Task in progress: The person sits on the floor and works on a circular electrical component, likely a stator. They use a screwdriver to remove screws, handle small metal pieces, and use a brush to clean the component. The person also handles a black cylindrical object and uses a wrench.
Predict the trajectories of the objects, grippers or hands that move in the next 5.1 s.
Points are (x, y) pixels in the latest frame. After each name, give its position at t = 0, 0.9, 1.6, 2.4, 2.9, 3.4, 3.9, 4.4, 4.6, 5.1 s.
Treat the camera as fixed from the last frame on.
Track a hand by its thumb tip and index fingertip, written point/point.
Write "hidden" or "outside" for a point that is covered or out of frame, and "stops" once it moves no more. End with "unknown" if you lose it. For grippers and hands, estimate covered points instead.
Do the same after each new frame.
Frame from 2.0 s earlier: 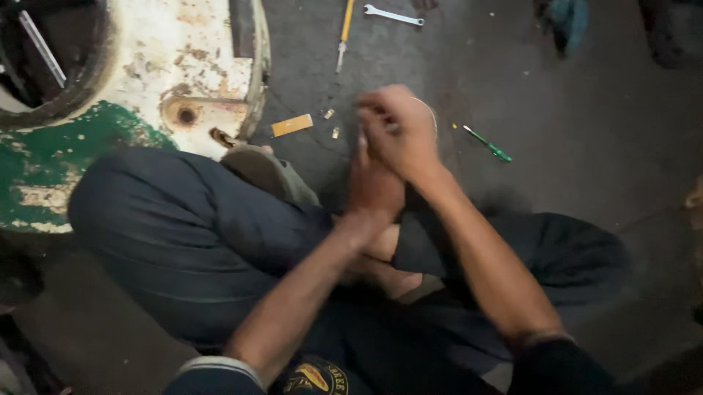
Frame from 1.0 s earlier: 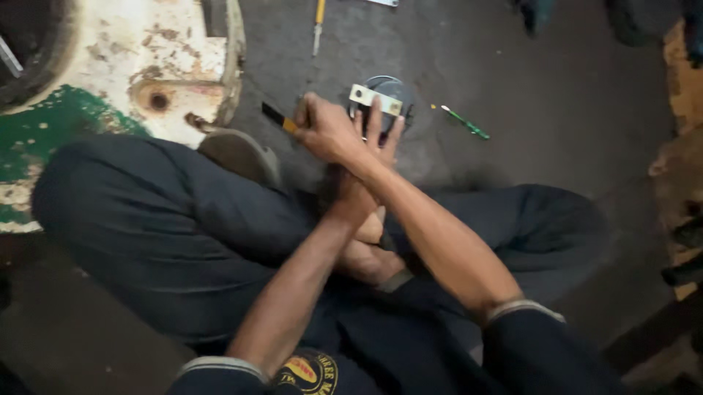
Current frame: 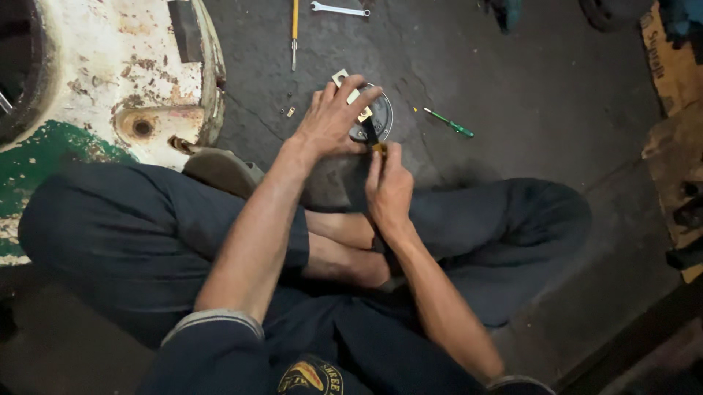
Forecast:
left hand: (366, 150)/(379, 89) (354, 149)/(386, 99) (357, 149)/(388, 101) (354, 145)/(389, 98) (356, 148)/(390, 100) (358, 145)/(391, 98) (358, 147)/(390, 99) stops
right hand: (379, 152)/(383, 145) (372, 167)/(383, 155) (372, 167)/(386, 153) (370, 164)/(388, 145) (371, 165)/(385, 154) (371, 162)/(386, 150) (369, 161)/(384, 149) (369, 159)/(383, 148) (376, 162)/(386, 155) (380, 163)/(391, 157)

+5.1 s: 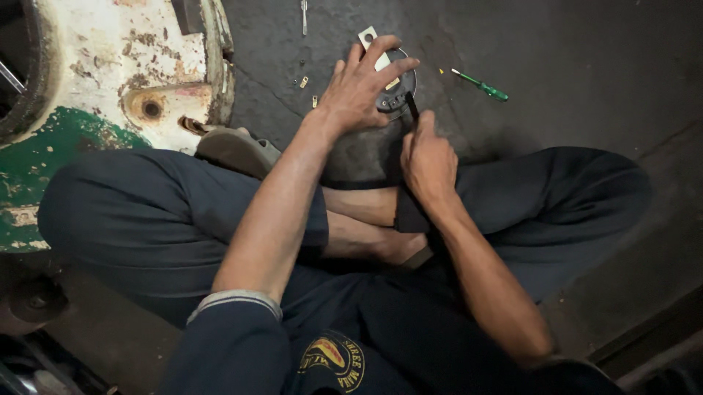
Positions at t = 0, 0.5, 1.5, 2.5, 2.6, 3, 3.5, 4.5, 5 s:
flat yellow and black blade: (413, 109) (410, 112) (448, 42) (419, 52) stops
tiny metal washer: (294, 81) (294, 81) (303, 77) (350, 96) (355, 98) (367, 94) (386, 100) (440, 77) (497, 70)
left hand: (381, 119)/(414, 64) (379, 120)/(415, 65) (305, 85)/(296, 69) (349, 92)/(351, 85) (348, 95)/(349, 89) (360, 98)/(364, 88) (378, 104)/(383, 95) (301, 60)/(303, 49) (286, 59)/(283, 49)
right hand: (410, 134)/(422, 127) (406, 135)/(422, 120) (443, 51)/(447, 49) (419, 92)/(419, 86) (423, 90)/(422, 86) (414, 97)/(412, 90) (395, 106)/(393, 94) (441, 77)/(447, 73) (511, 76)/(519, 71)

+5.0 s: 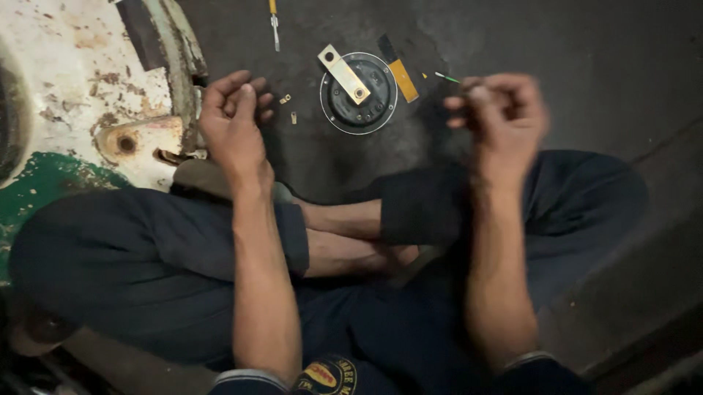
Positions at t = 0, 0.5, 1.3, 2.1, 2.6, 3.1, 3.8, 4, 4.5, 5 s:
tiny metal washer: (466, 88) (603, 93) (575, 74) (143, 60) (111, 37) (121, 44) (120, 52) (118, 47) (118, 42) (103, 34)
left hand: (249, 88)/(246, 77) (257, 92)/(254, 81) (246, 84)/(249, 70) (72, 63)/outside (117, 79)/(70, 4) (121, 79)/(78, 5) (132, 76)/(89, 0) (129, 76)/outside (132, 77)/outside (128, 74)/outside
right hand: (483, 91)/(492, 86) (608, 100)/(614, 98) (567, 85)/(572, 85) (111, 62)/(111, 56) (81, 41)/(72, 25) (89, 40)/(87, 30) (78, 41)/(73, 31) (85, 42)/(83, 32) (90, 43)/(83, 36) (79, 39)/(68, 29)

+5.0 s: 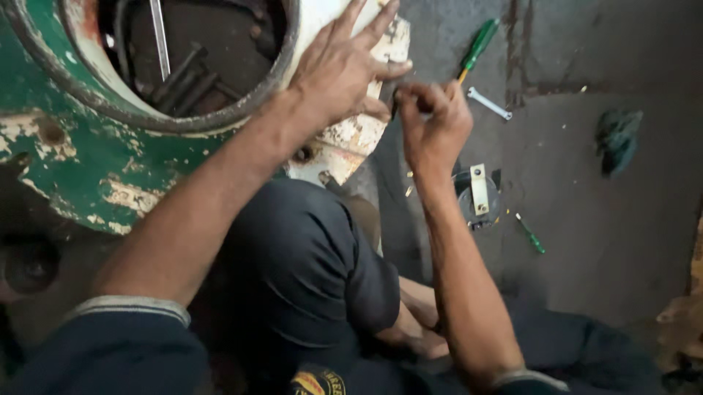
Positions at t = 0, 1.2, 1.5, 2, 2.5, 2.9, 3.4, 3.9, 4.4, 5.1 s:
tiny metal washer: (398, 93) (396, 91) (394, 91) (393, 102) (393, 85) (392, 92) (395, 90) (392, 97) (399, 71) (399, 65)

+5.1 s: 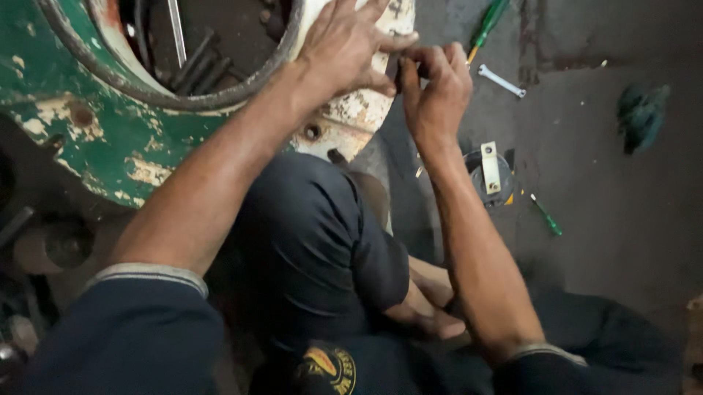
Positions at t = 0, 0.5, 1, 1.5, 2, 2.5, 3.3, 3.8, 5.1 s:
tiny metal washer: (403, 58) (398, 90) (401, 65) (398, 83) (401, 70) (398, 87) (400, 75) (397, 67) (392, 82)
right hand: (405, 77)/(409, 79) (404, 76)/(409, 76) (403, 82)/(408, 84) (404, 74)/(408, 74) (403, 79)/(409, 81) (404, 71)/(409, 73) (401, 78)/(407, 79) (399, 76)/(407, 79) (396, 92)/(400, 91)

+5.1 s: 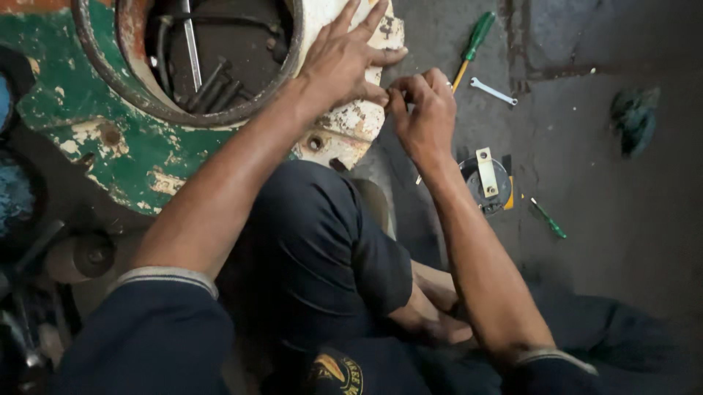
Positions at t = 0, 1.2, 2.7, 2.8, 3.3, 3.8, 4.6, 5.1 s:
tiny metal washer: (391, 89) (399, 75) (420, 95) hidden hidden hidden hidden hidden
left hand: (379, 111)/(403, 59) (382, 110)/(405, 56) (382, 107)/(405, 55) (381, 104)/(406, 51) (472, 152)/(490, 110) (487, 299)/(491, 280) (484, 295)/(483, 286) (533, 298)/(529, 294)
right hand: (393, 98)/(398, 96) (402, 74)/(409, 73) (423, 105)/(429, 100) (438, 138)/(442, 136) (434, 232)/(438, 228) (441, 233)/(443, 229) (446, 231)/(447, 225) (449, 241)/(449, 234)

